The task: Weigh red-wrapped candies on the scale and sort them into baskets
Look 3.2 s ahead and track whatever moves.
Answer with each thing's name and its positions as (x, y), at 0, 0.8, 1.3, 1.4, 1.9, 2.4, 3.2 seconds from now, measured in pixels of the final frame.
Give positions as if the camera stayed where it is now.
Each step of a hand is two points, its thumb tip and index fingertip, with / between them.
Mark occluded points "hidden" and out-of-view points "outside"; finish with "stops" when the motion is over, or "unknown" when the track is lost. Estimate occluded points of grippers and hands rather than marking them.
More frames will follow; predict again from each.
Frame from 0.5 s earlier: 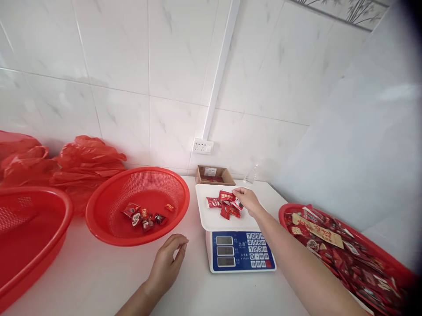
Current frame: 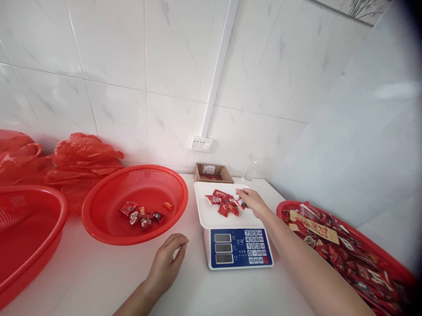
red-wrapped candy: (241, 203) (234, 203) (246, 201) (243, 199) (230, 213) (272, 213) (335, 253)
right hand: (236, 189)/(236, 196) (231, 208)/(227, 198) (247, 206)/(240, 198) (244, 204)/(237, 199) (235, 217)/(224, 210) (268, 218)/(264, 211) (325, 242)/(334, 233)

